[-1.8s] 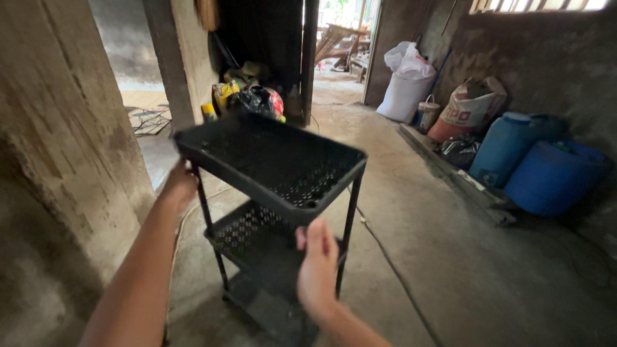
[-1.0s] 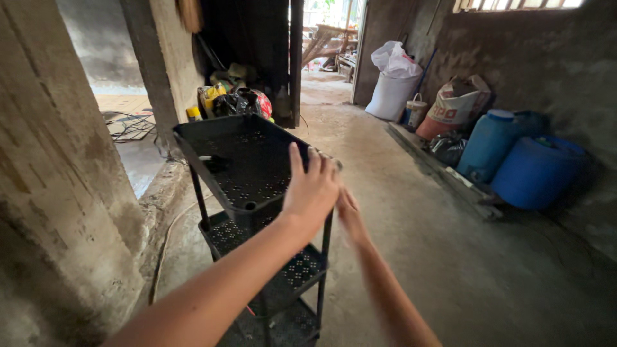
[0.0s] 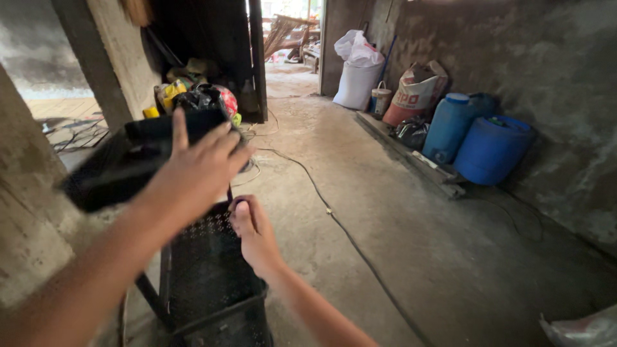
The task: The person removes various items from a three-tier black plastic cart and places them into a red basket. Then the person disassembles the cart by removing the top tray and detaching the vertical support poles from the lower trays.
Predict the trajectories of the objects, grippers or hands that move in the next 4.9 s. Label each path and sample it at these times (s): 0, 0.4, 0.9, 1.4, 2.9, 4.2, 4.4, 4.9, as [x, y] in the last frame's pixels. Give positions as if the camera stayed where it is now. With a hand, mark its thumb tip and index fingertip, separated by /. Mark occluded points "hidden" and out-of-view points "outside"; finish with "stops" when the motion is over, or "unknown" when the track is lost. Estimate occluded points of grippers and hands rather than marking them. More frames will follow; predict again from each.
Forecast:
black plastic cart: [212, 270] [191, 273] [174, 260] [183, 257] [168, 242] stops
black perforated tray: [149, 159] [133, 156] [120, 150] [111, 152] outside outside outside outside
black support pole: [249, 236] [223, 250] [195, 198] stops
left hand: [218, 170]/[253, 143] [190, 182]/[231, 130] [97, 224]/[163, 190] [211, 168]/[193, 131] outside outside outside [147, 317]/[112, 279]
right hand: [242, 204]/[233, 209] [210, 219]/[204, 212] [242, 212]/[243, 196] [244, 149]/[247, 139] [115, 189]/[98, 191] outside outside [144, 299]/[144, 286]

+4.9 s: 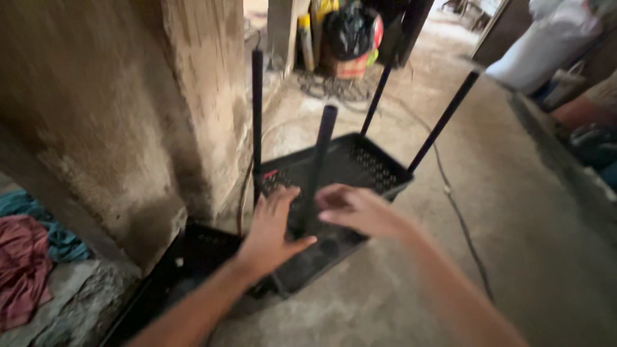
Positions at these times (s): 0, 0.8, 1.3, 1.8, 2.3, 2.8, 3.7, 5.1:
black plastic cart: [333, 183] [335, 173] [333, 174] [328, 176] [328, 160] [328, 160] [331, 172] [354, 182]
black support pole: [318, 169] [340, 158] [343, 157] [427, 119] [269, 207] [214, 286] [182, 269] [182, 269]
black support pole: [257, 111] [257, 111] [257, 111] [257, 111] [257, 111] [257, 111] [257, 111] [305, 122]
left hand: [313, 239]/[294, 188] [319, 235]/[306, 201] [318, 238]/[307, 211] [337, 237]/[325, 220] [224, 208]/[243, 209] [216, 280]/[211, 285] [277, 204]/[249, 187] [287, 202]/[283, 188]
right hand: [321, 223]/[316, 207] [321, 204]/[316, 206] [323, 206]/[317, 208] [384, 161]/[366, 166] [267, 225]/[266, 238] [200, 316]/[201, 310] [322, 241]/[321, 214] [288, 162]/[286, 165]

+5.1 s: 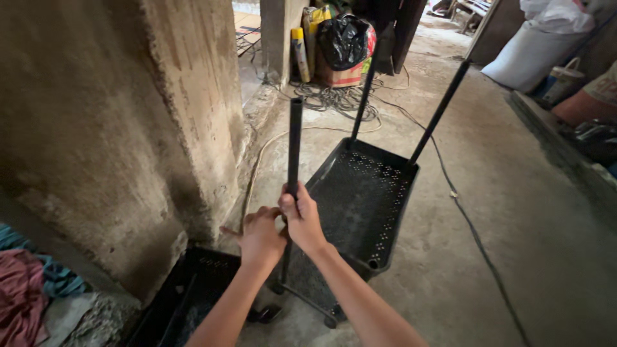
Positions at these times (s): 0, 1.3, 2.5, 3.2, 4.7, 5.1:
black plastic cart: [355, 207] [362, 203] [338, 205] [308, 202] [352, 187] [358, 191]
black support pole: [294, 159] [308, 157] [252, 163] [167, 279] hidden hidden
left hand: [287, 232]/[282, 218] [304, 228]/[297, 213] [273, 240]/[263, 230] [124, 288]/[128, 279] [291, 183]/[250, 155] [347, 235]/[354, 195]
right hand: [285, 193]/[283, 196] [290, 186]/[299, 208] [247, 203]/[259, 224] [170, 318]/[163, 316] [372, 204]/[369, 204] [405, 267]/[419, 275]

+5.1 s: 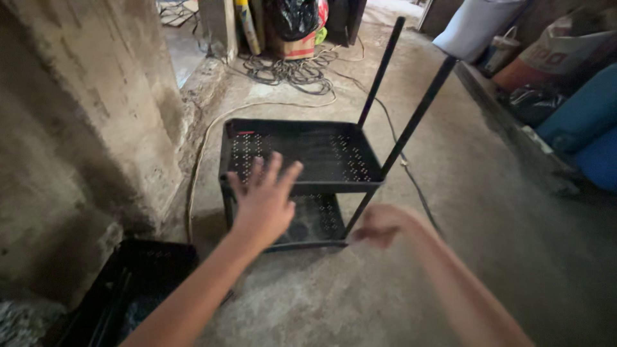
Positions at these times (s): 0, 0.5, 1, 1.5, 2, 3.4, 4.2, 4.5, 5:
black plastic cart: [301, 159] [289, 162] [280, 163] [277, 158] [269, 150] [278, 169] [279, 170] [269, 166] [277, 163]
black support pole: [418, 116] [418, 114] [417, 122] [479, 90] [181, 214] hidden hidden hidden hidden
black support pole: [381, 72] [381, 72] [381, 72] [381, 72] [381, 72] [388, 85] [408, 116] [462, 34] [289, 93]
left hand: [292, 204]/[297, 163] [362, 180]/[361, 165] [353, 204]/[351, 180] [358, 200]/[352, 170] [183, 221]/[188, 229] [371, 168]/[353, 137] [377, 170]/[365, 149] [368, 162]/[354, 136] [275, 145]/[281, 146]
right hand: [353, 232]/[366, 238] [379, 161]/[374, 160] [363, 168]/[356, 173] [444, 77]/[415, 87] [176, 249]/[170, 247] [369, 139]/[371, 130] [399, 126]/[390, 131] [445, 60]/[430, 63] [285, 136]/[277, 143]

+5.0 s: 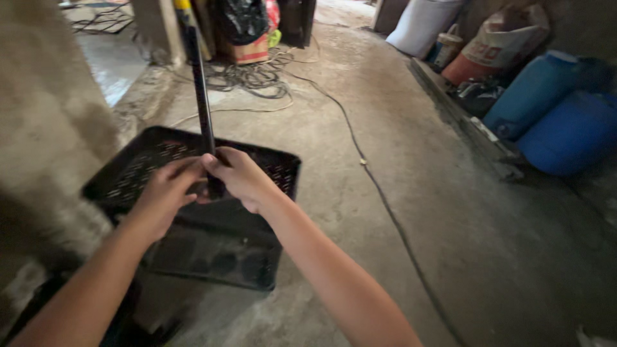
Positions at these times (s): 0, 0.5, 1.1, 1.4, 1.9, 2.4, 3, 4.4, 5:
black support pole: [202, 111] [8, 257] hidden hidden hidden hidden hidden hidden hidden
small red clip: [181, 145] [181, 145] [181, 145] [181, 145] hidden hidden [197, 140] outside hidden
thin metal tool: hidden hidden hidden hidden hidden hidden [255, 162] outside hidden
left hand: [196, 164]/[207, 164] [19, 282]/[12, 286] [82, 263]/[49, 256] [115, 201]/[87, 181] [191, 156]/[191, 155] [193, 154]/[193, 155] [200, 145]/[198, 144] outside unknown
right hand: [206, 155]/[201, 162] [54, 290]/[63, 289] [136, 280]/[135, 270] [185, 221]/[175, 204] [275, 171]/[269, 165] [281, 170]/[278, 168] [271, 171]/[272, 168] outside unknown

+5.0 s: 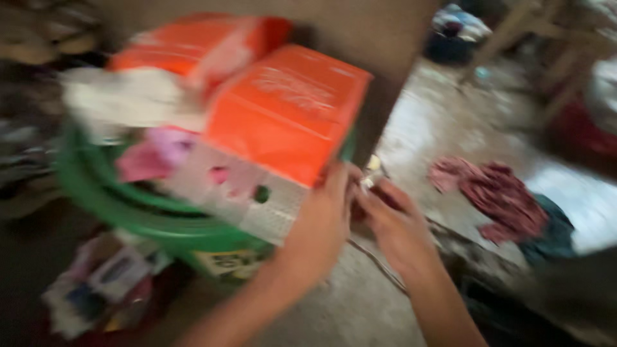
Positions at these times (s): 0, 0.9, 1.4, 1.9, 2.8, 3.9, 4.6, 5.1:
left hand: [352, 195]/[352, 181] [183, 147]/[190, 139] [176, 141]/[181, 133] [173, 149]/[173, 127] [376, 322]/[383, 255] outside outside outside
right hand: [369, 197]/[358, 190] [204, 191]/[208, 149] [214, 185]/[201, 138] [209, 182]/[197, 144] [432, 284]/[435, 241] outside outside outside

